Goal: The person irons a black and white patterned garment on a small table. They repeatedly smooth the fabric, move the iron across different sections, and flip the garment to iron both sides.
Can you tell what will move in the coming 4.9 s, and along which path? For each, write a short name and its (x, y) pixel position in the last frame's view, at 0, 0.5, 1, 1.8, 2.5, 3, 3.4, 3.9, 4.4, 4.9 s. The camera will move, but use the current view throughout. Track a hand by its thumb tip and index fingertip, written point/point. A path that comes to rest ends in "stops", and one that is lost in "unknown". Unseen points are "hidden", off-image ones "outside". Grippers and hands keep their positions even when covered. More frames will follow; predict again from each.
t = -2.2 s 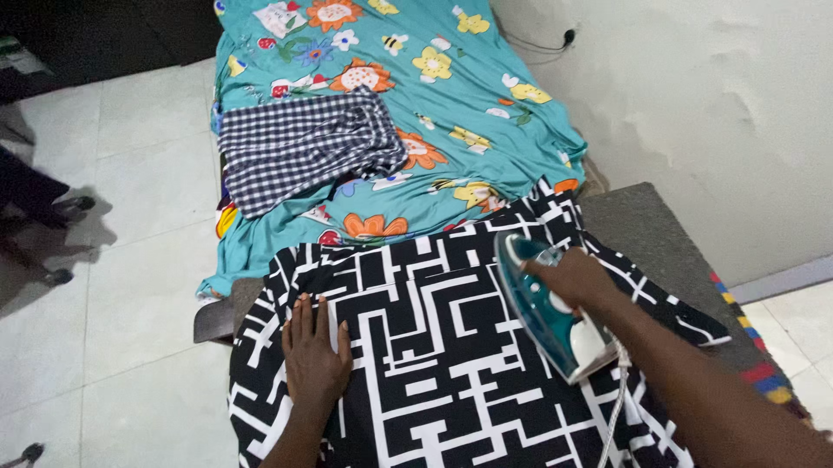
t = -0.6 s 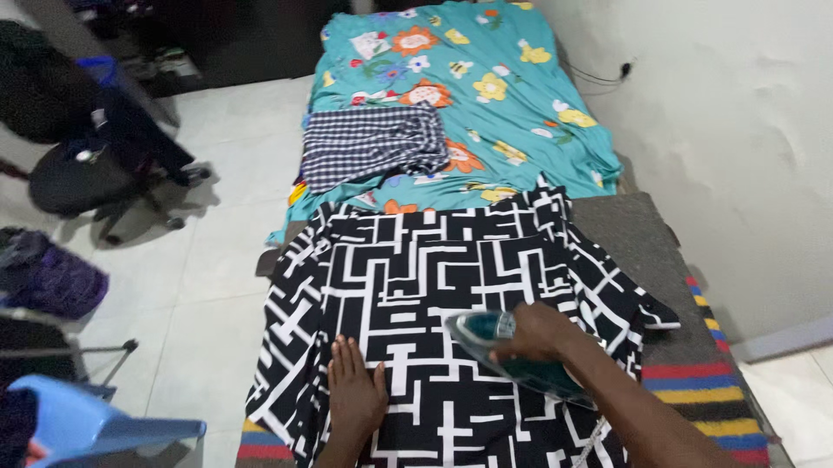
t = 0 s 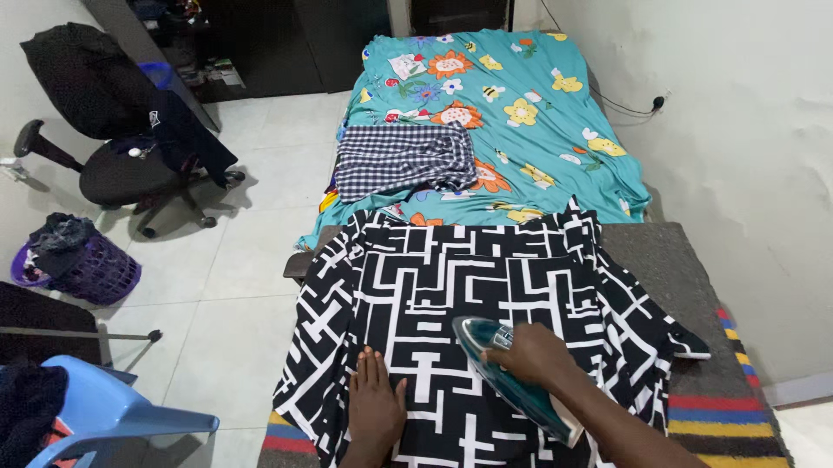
teal and white steam iron: (515, 376) (458, 387) (443, 361) (406, 364) (551, 322) (501, 369) (574, 386) (794, 394) (778, 440) (793, 434)
left hand: (402, 378)/(373, 354) (377, 361)/(381, 312) (359, 376)/(362, 300) (357, 374)/(362, 299) (355, 374)/(363, 297) (357, 368)/(363, 294) (385, 360)/(390, 322) (489, 384)/(498, 339) (513, 386)/(508, 333) (526, 380)/(503, 337)
right hand: (483, 359)/(507, 363) (451, 419)/(469, 393) (441, 385)/(469, 375) (398, 416)/(430, 407) (532, 300)/(555, 320) (471, 392)/(500, 386) (561, 388)/(571, 412) (759, 434)/(763, 436) (722, 467)/outside (622, 444)/(644, 435)

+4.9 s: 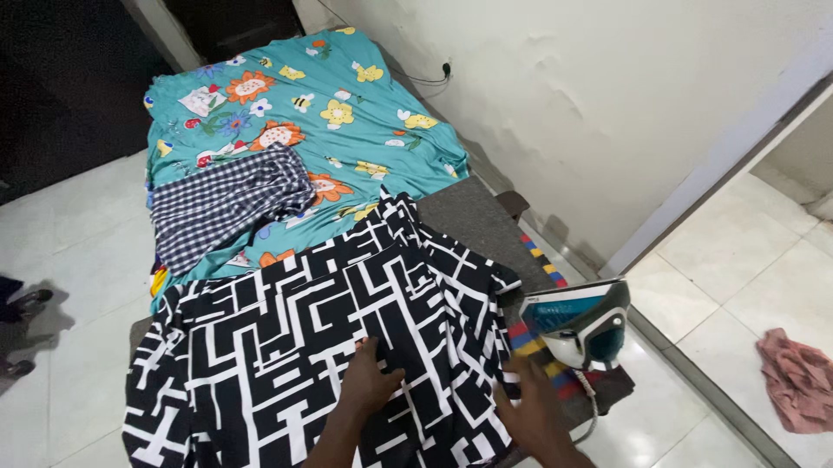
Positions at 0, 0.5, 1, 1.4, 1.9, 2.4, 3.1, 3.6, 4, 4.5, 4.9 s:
black and white patterned garment: (325, 348) (320, 348) (295, 349) (300, 312) (287, 151) (290, 90) (291, 119) (130, 4) (308, 246) (327, 339) (330, 355)
left hand: (402, 373)/(372, 343) (396, 393)/(371, 368) (396, 302)/(380, 256) (373, 185)/(358, 182) (85, 63)/(79, 17) outside outside outside (121, 382)/(134, 349) outside/(207, 453) outside
right hand: (494, 386)/(508, 368) (464, 304)/(507, 269) (419, 282)/(425, 275) (402, 181)/(412, 163) outside outside outside outside (504, 262)/(507, 250) (509, 358)/(496, 344) (504, 377)/(506, 361)

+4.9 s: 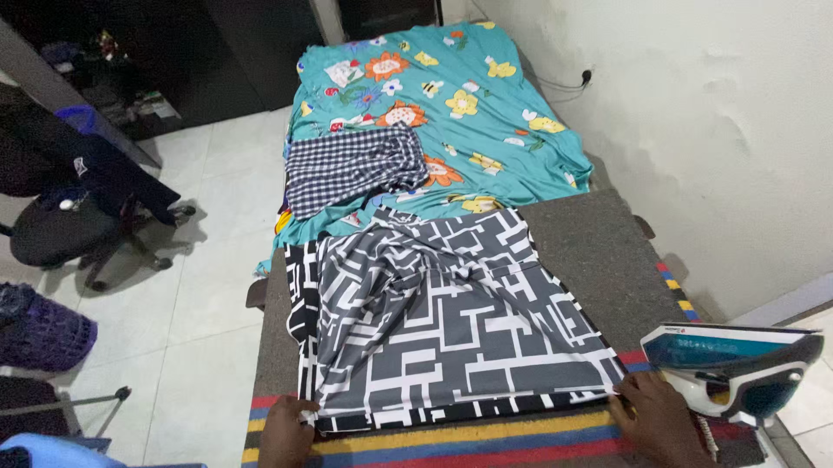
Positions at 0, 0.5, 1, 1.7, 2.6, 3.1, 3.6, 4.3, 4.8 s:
teal and white steam iron: (731, 369) (731, 369) (731, 369) (731, 369) (731, 369) (731, 369) (731, 369) (653, 347) (471, 367)
black and white patterned garment: (436, 322) (443, 319) (444, 328) (446, 319) (446, 318) (449, 322) (453, 323) (452, 328) (445, 329)
left hand: (305, 422)/(320, 399) (338, 365)/(321, 349) (370, 323)/(346, 315) (397, 335)/(370, 309) (341, 381)/(301, 378) (329, 399)/(312, 405) (342, 393)/(305, 397) (352, 351)/(313, 350) (327, 332)/(325, 335)
right hand: (609, 401)/(613, 386) (607, 366)/(620, 362) (549, 274)/(569, 270) (487, 332)/(504, 305) (611, 369)/(630, 348) (616, 378)/(633, 386) (658, 404)/(670, 422) (648, 364)/(673, 363) (454, 372)/(474, 358)

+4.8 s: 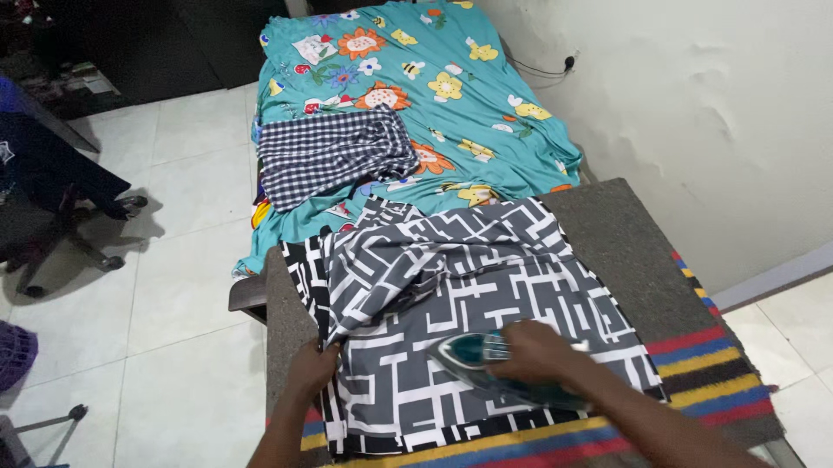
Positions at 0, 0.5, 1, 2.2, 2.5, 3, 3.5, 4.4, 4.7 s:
teal and white steam iron: (510, 371) (445, 379) (617, 341) (481, 344) (426, 399) (538, 353) (616, 347) (563, 364) (617, 325)
black and white patterned garment: (462, 328) (466, 323) (448, 325) (487, 320) (485, 326) (475, 321) stops
left hand: (338, 340)/(332, 342) (357, 350)/(324, 348) (360, 355)/(322, 348) (350, 373)/(335, 376) (353, 360)/(346, 351) (415, 386)/(375, 352) (419, 397)/(389, 359) (416, 394)/(379, 354) (417, 394)/(370, 347)
right hand: (492, 376)/(507, 359) (412, 379)/(433, 363) (596, 309)/(620, 329) (450, 356)/(467, 331) (394, 418)/(425, 394) (510, 320)/(523, 329) (587, 340)/(611, 337) (522, 352)/(543, 352) (582, 299)/(603, 312)

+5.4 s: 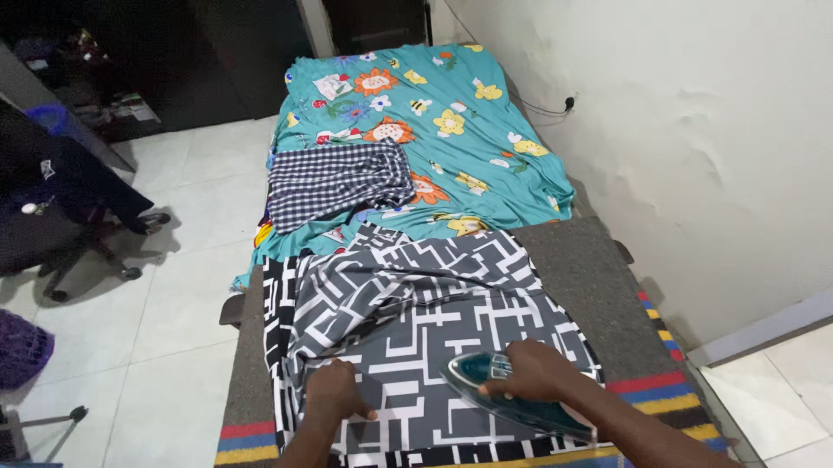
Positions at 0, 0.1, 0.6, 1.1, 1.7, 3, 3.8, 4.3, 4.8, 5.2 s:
teal and white steam iron: (518, 394) (513, 391) (435, 385) (425, 403) (546, 378) (545, 401) (466, 384) (381, 388) (409, 399) (509, 378)
left hand: (367, 420)/(338, 377) (354, 403)/(339, 380) (333, 379)/(336, 367) (334, 383)/(328, 381) (360, 433)/(349, 391) (355, 429)/(341, 384) (348, 383)/(336, 371) (357, 339)/(332, 383) (353, 368)/(347, 366) (367, 398)/(341, 373)
right hand: (484, 395)/(515, 380) (473, 384)/(506, 375) (397, 388)/(430, 380) (380, 405)/(411, 395) (514, 369)/(538, 366) (539, 427)/(553, 396) (433, 386)/(467, 373) (351, 406)/(382, 379) (370, 412)/(399, 391) (473, 347)/(499, 359)

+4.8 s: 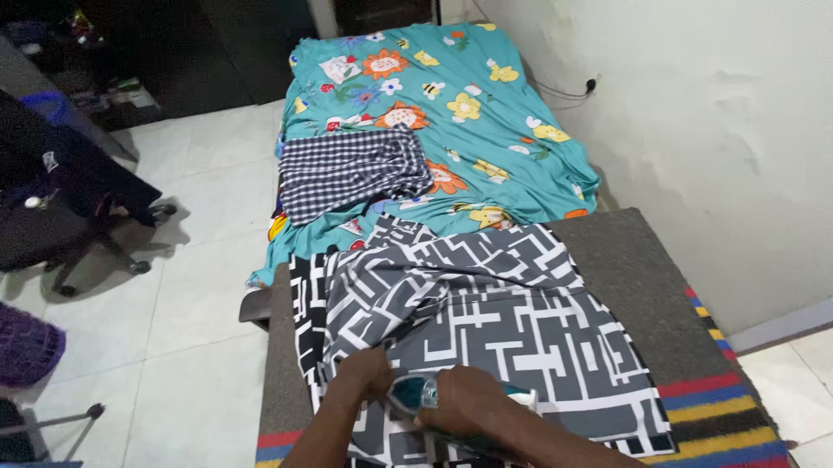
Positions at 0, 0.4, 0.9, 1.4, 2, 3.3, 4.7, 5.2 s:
teal and white steam iron: (462, 409) (569, 384) (693, 393) (729, 410) (747, 341) outside stops
black and white patterned garment: (469, 348) (465, 347) (465, 347) (465, 347) (465, 347) (450, 351) (556, 128) (491, 122)
left hand: (388, 371)/(381, 367) (408, 403)/(377, 376) (423, 404)/(372, 357) (435, 395)/(424, 372) (481, 419)/(446, 360) (586, 312)/(585, 309) outside outside
right hand: (421, 423)/(447, 399) (520, 351)/(546, 361) (642, 345)/(682, 379) (662, 360)/(699, 387) (711, 372)/(717, 375) (594, 361)/(621, 312) outside outside

